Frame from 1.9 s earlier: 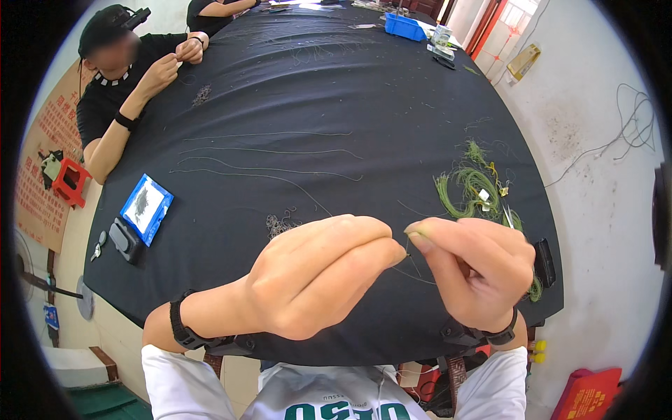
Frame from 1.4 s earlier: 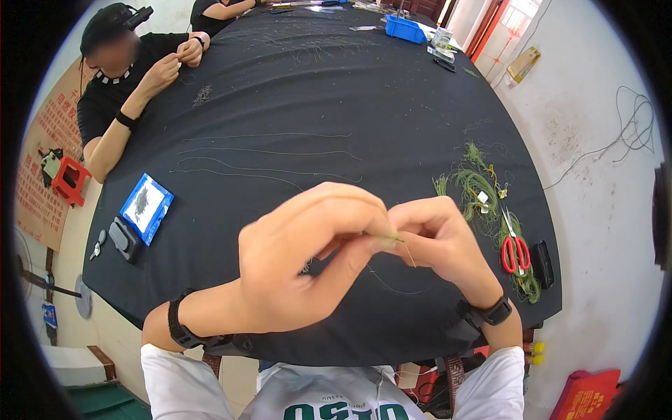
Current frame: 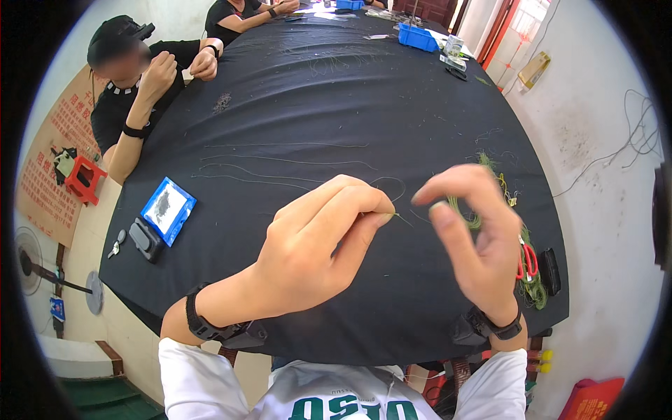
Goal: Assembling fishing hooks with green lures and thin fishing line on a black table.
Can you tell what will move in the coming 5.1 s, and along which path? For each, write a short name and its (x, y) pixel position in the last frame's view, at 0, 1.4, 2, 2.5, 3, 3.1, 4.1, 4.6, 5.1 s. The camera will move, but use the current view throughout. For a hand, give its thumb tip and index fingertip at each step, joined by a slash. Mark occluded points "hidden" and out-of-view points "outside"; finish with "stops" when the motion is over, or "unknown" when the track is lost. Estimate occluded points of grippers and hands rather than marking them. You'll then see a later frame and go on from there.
thin green fishing line with hook: (399, 199) (402, 203) (392, 219) (395, 189) (439, 178) (445, 180) (404, 221) (409, 242) (406, 242)
left hand: (373, 210)/(383, 210) (384, 228)/(393, 207) (380, 216)/(378, 209) (368, 203)/(365, 206) (363, 220)/(361, 222) (363, 223)/(360, 225) (386, 224)/(389, 213) (383, 242)/(395, 231) (376, 241)/(390, 231)
right hand: (441, 203)/(440, 191) (408, 220)/(397, 213) (408, 211)/(399, 206) (471, 145)/(453, 142) (533, 137)/(525, 128) (541, 141)/(534, 130) (414, 221)/(404, 224) (423, 244)/(416, 244) (416, 256)/(414, 254)

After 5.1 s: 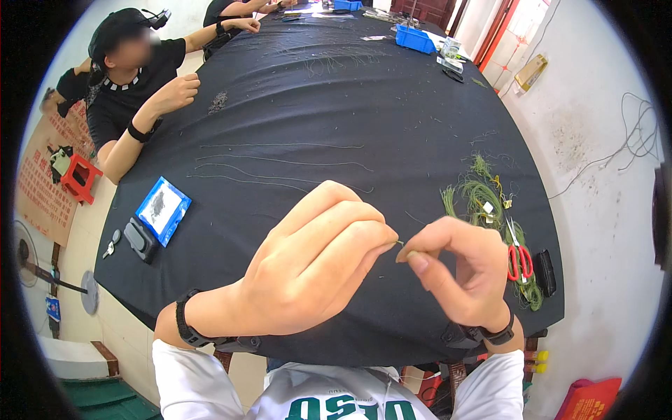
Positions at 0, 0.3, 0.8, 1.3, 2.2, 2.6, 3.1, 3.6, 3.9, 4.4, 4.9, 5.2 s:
thin green fishing line with hook: (401, 244) (402, 251) (406, 250) (407, 248) (368, 226) (305, 162) (293, 145) (277, 147) (267, 146) (279, 147) stops
thin green fishing line strand: hidden hidden hidden hidden hidden hidden hidden hidden hidden (418, 225) (397, 250) (400, 244)
left hand: (371, 242)/(385, 233) (373, 245)/(388, 237) (371, 243)/(389, 239) (371, 239)/(388, 235) (354, 224)/(354, 216) (230, 153)/(230, 153) (206, 146)/(199, 147) (198, 146)/(193, 146) (192, 147)/(187, 147) (296, 192)/(298, 176) (376, 254)/(382, 242) (374, 249)/(379, 246)
right hand: (411, 257)/(409, 256) (411, 256)/(407, 254) (419, 254)/(409, 242) (418, 249)/(409, 238) (378, 230)/(376, 230) (390, 175)/(387, 177) (385, 147)/(385, 150) (446, 149)/(443, 153) (458, 185)/(457, 184) (439, 231)/(439, 225) (421, 253)/(419, 244) (458, 250)/(454, 223)

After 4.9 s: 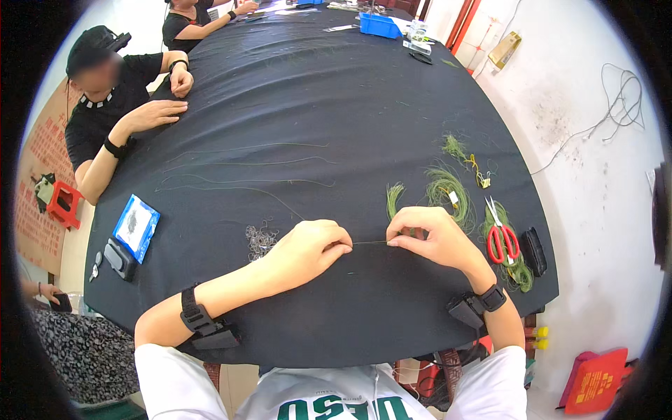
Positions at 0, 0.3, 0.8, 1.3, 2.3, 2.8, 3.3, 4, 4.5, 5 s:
thin green fishing line strand: (370, 243) (371, 236) (385, 238) (389, 254) (375, 302) (364, 304) (357, 302) (348, 295) stops
bundle of green lines: (428, 194) (428, 194) (419, 218) (410, 229) (445, 199) stops
left hand: (347, 249)/(352, 236) (345, 244)/(351, 241) (349, 257)/(359, 257) (356, 263)/(373, 270) (331, 270)/(334, 270) (310, 227)/(311, 233) (309, 235)/(309, 243) (274, 218)/(270, 212) (265, 221)/(262, 218) (268, 225)/(263, 221)
right hand: (395, 244)/(393, 234) (436, 236)/(430, 209) (431, 215)/(432, 208) (423, 223)/(426, 216) (421, 207)/(409, 180) (335, 238)/(327, 234) (333, 237)/(325, 237) (340, 228)/(333, 233) stops

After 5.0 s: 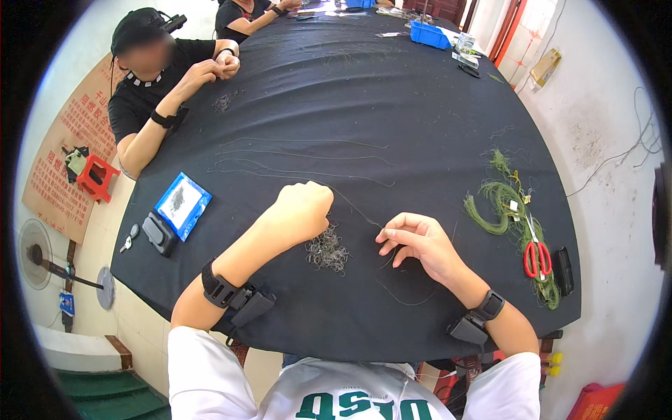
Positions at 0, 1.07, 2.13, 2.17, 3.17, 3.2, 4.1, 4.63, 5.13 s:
thin green fishing line strand: (395, 295) (397, 298) (398, 298) (398, 299) (420, 216) (420, 216) (436, 286) (435, 288) (419, 275)
small metal fishing hook: (329, 220) (373, 237) (385, 227) (386, 226) (409, 214) (410, 214) (418, 224) (415, 227) (409, 220)
left hand: (319, 218)/(315, 214) (365, 239)/(359, 232) (378, 228)/(378, 223) (379, 226)/(379, 221) (391, 218)/(399, 207) (391, 219)/(399, 207) (395, 224)/(405, 217) (394, 228)/(406, 218) (391, 224)/(400, 217)
right hand: (391, 228)/(384, 233) (389, 228)/(382, 230) (393, 228)/(386, 229) (395, 226)/(388, 227) (433, 232)/(437, 220) (433, 232)/(437, 220) (426, 230)/(419, 225) (425, 230)/(419, 228) (463, 222)/(458, 213)

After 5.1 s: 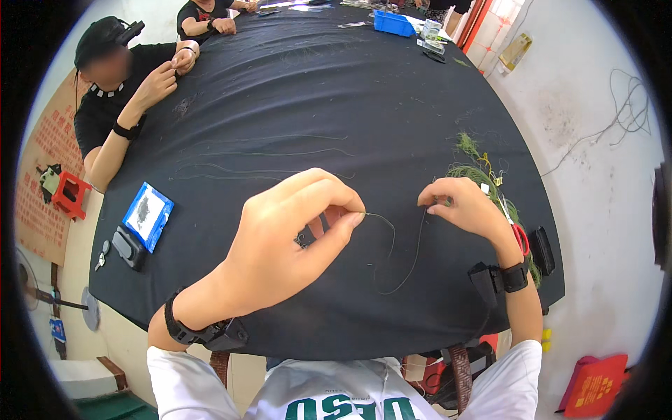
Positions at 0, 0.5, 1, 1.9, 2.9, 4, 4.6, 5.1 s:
thin green fishing line strand: (386, 268) (389, 260) (389, 236) (387, 237) (370, 223) (367, 247) stops
left hand: (346, 218)/(355, 211) (355, 213)/(358, 209) (358, 208)/(367, 211) (360, 214)/(365, 213) (354, 220)/(359, 212) (355, 221)/(360, 213) (357, 226)/(365, 215) (352, 220)/(361, 213)
right hand: (431, 210)/(425, 200) (427, 213)/(429, 208) (389, 210)/(393, 207) (391, 207)/(398, 204) (380, 219)/(375, 213) (383, 215)/(375, 197) (384, 221)/(375, 223) (382, 223)/(373, 219)

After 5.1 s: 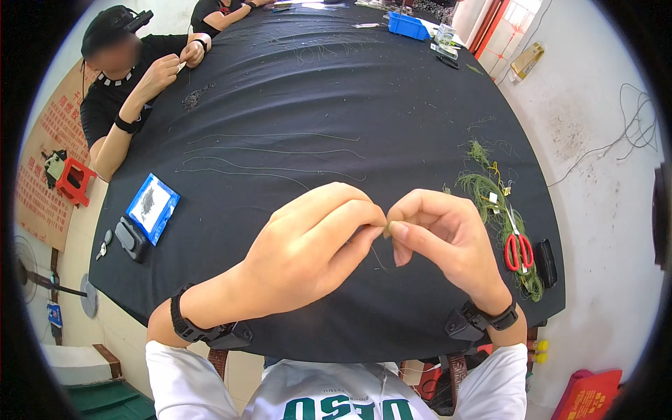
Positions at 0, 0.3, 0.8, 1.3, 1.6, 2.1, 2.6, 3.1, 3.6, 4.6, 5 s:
thin green fishing line strand: (378, 257) (390, 238) (377, 287) (394, 287) (386, 275) (378, 223) (392, 223) (400, 241) (392, 225) (397, 244) (398, 252)
small metal fishing hook: (385, 227) (375, 213) (383, 214) (380, 209) (375, 201) (377, 209) (386, 222) (394, 235) (385, 225) (392, 235) (392, 244)
left hand: (366, 225)/(376, 218) (357, 215)/(365, 210) (360, 224)/(364, 212) (366, 216)/(371, 206) (362, 204)/(368, 199) (355, 212)/(363, 205) (364, 223)/(374, 214) (366, 237)/(381, 227) (365, 224)/(374, 215) (364, 236)/(378, 228) (368, 244)/(381, 235)
right hand: (396, 230)/(386, 225) (413, 220)/(412, 208) (405, 210)/(401, 208) (398, 216)/(392, 218) (396, 225)/(392, 224) (391, 242)/(392, 231) (405, 249)/(405, 231) (414, 231)/(418, 217) (406, 245)/(403, 229) (418, 236)/(412, 221) (406, 231)/(406, 223)

